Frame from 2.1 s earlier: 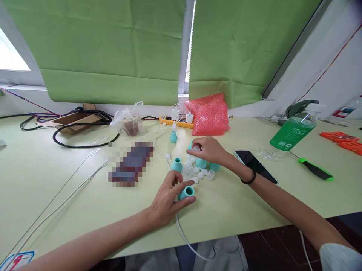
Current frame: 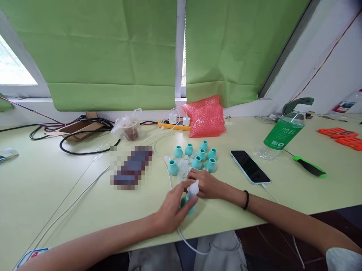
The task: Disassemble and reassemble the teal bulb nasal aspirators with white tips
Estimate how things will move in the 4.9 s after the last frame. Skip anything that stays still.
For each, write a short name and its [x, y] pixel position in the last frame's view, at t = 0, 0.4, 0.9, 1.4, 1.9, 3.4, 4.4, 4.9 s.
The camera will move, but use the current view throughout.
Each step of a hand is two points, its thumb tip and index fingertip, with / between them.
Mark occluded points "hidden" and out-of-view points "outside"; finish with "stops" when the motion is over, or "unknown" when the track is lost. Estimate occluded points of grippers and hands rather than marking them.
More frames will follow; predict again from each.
teal aspirator bulb: [188, 203] [179, 195] [182, 194] [181, 187] [180, 203] [185, 202] [182, 205] [183, 205]
translucent white aspirator tip: [193, 190] [183, 176] [191, 188] [188, 180] [183, 182] [185, 182] stops
small white nozzle cap: [196, 184] [186, 171] [199, 175] [189, 167] hidden hidden hidden hidden
left hand: [193, 199]/[195, 187] [187, 183]/[187, 177] [193, 195]/[192, 191] [187, 187]/[189, 180] [188, 188]/[190, 180] [185, 186]/[187, 182] [187, 187]/[190, 185] [186, 186]/[188, 180]
right hand: [189, 187]/[189, 187] [192, 181]/[188, 176] [197, 169]/[205, 180] [191, 170]/[190, 161] [190, 187]/[187, 185] [191, 186]/[188, 185] [193, 186]/[191, 189] [192, 189]/[193, 192]

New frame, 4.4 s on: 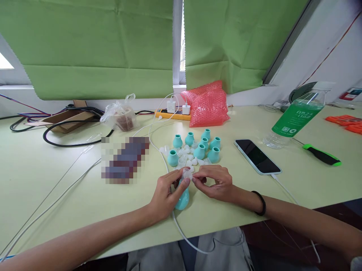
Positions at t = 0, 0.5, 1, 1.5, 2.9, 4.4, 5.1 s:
teal aspirator bulb: [183, 199] [183, 199] [181, 197] [182, 198] [183, 198] [186, 200] [199, 189]
left hand: [189, 179]/[192, 177] [187, 178]/[190, 171] [185, 176]/[190, 173] [187, 177]/[192, 173] [191, 181]/[193, 179] [190, 179]/[179, 182] [190, 177]/[189, 177]
right hand: [195, 178]/[194, 181] [195, 181]/[196, 185] [192, 180]/[191, 181] [193, 181]/[190, 176] [195, 179]/[195, 182] [190, 187]/[183, 177] [194, 178]/[190, 170]

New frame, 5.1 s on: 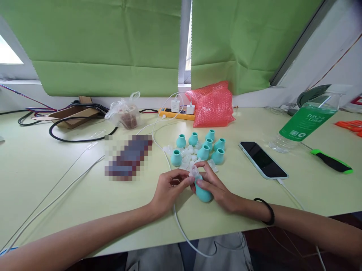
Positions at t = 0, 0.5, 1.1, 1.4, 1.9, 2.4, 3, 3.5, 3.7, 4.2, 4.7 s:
teal aspirator bulb: [203, 191] [206, 193] [204, 191] [205, 185] [206, 184] [208, 185] [206, 189] [205, 190] [207, 191] [208, 187] [221, 176]
translucent white aspirator tip: [195, 174] [196, 176] [194, 175] [196, 174] [194, 175] [196, 179] [195, 182] [194, 183] [196, 184] [197, 180] [216, 177]
left hand: [194, 178]/[193, 178] [195, 185]/[196, 191] [196, 182]/[198, 189] [195, 179]/[194, 184] [194, 179]/[191, 183] [194, 184]/[190, 186] [187, 187]/[187, 191] [186, 189]/[186, 192] [186, 186]/[186, 189] [188, 183]/[188, 185] [188, 179]/[190, 178]
right hand: [197, 179]/[193, 170] [201, 171]/[194, 176] [197, 176]/[197, 181] [196, 177]/[198, 179] [195, 178]/[196, 179] [193, 184]/[194, 180] [194, 185]/[193, 186] [193, 188]/[192, 185] [193, 189]/[193, 187] [192, 184]/[191, 182] [206, 169]/[203, 168]

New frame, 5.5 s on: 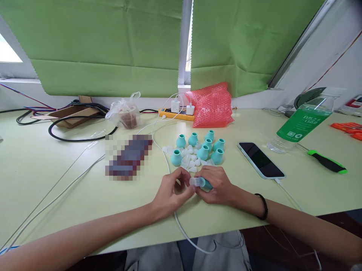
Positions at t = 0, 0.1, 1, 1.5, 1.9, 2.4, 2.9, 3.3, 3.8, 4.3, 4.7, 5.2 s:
teal aspirator bulb: [207, 184] [204, 188] [210, 203] [233, 145] [231, 131] [227, 136] [223, 137] stops
teal aspirator bulb: [176, 158] [176, 158] [176, 158] [176, 158] [172, 155] [138, 171] [138, 171] [138, 171] [150, 159] [161, 146] [169, 137] [173, 136]
translucent white aspirator tip: [196, 182] [194, 186] [197, 204] [194, 192] [193, 180] [193, 179] [192, 177] [191, 175] stops
left hand: [195, 185]/[191, 184] [199, 188]/[193, 188] [197, 194]/[189, 211] [199, 193]/[192, 190] [191, 184]/[192, 178] [188, 182]/[194, 177] [188, 182]/[190, 177] [184, 179]/[188, 176] [173, 160]/[165, 155] [151, 172]/[145, 169] [172, 141]/[169, 134] [177, 136]/[174, 128]
right hand: [198, 185]/[196, 181] [199, 187]/[197, 186] [201, 203]/[205, 204] [229, 147]/[228, 144] [229, 129]/[229, 126] [222, 136]/[222, 132] [199, 170]/[195, 161] [191, 179]/[185, 171] [192, 178]/[187, 173] [191, 178]/[187, 173] [191, 178]/[187, 173] [192, 178]/[190, 170]

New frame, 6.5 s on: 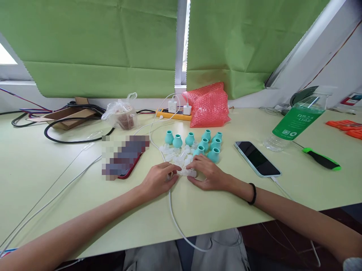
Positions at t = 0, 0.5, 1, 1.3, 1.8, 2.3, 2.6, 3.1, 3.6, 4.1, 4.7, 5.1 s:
translucent white aspirator tip: [188, 172] [188, 179] [187, 178] [186, 178] [186, 178] [185, 175] [184, 174] [184, 174] [184, 174] [185, 175] [182, 180] [182, 178]
left hand: [177, 175]/[181, 171] [183, 180]/[184, 169] [183, 181]/[187, 172] [182, 182]/[187, 169] [181, 178]/[184, 163] [181, 180]/[185, 160] [181, 180]/[186, 163] [181, 181]/[188, 166] [181, 180]/[188, 166] [180, 180]/[188, 173] [186, 187]/[188, 180] [185, 184]/[186, 174]
right hand: [190, 177]/[187, 171] [187, 187]/[186, 175] [186, 186]/[187, 176] [186, 185]/[186, 176] [188, 185]/[188, 174] [187, 181]/[192, 178] [188, 179]/[194, 179] [188, 177]/[193, 179] [188, 178]/[194, 180] [187, 178]/[193, 181] [191, 185]/[189, 187] [189, 182]/[187, 176]

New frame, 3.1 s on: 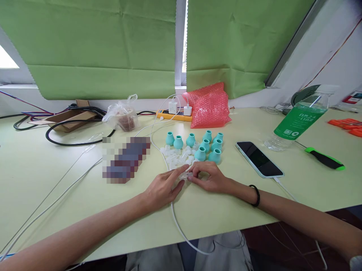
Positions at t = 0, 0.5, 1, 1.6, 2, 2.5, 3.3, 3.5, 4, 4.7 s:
left hand: [183, 182]/[190, 167] [183, 182]/[190, 167] [182, 181]/[189, 174] [188, 188]/[190, 182] [187, 186]/[188, 175] [187, 184]/[188, 173] [185, 182]/[188, 172] [185, 183]/[188, 172] [186, 182]/[189, 173] [184, 178]/[183, 168]
right hand: [190, 179]/[195, 180] [190, 179]/[196, 182] [189, 179]/[195, 182] [193, 187]/[191, 189] [191, 183]/[189, 178] [191, 182]/[188, 176] [191, 181]/[190, 175] [191, 181]/[190, 175] [191, 181]/[190, 176] [199, 153]/[204, 147]

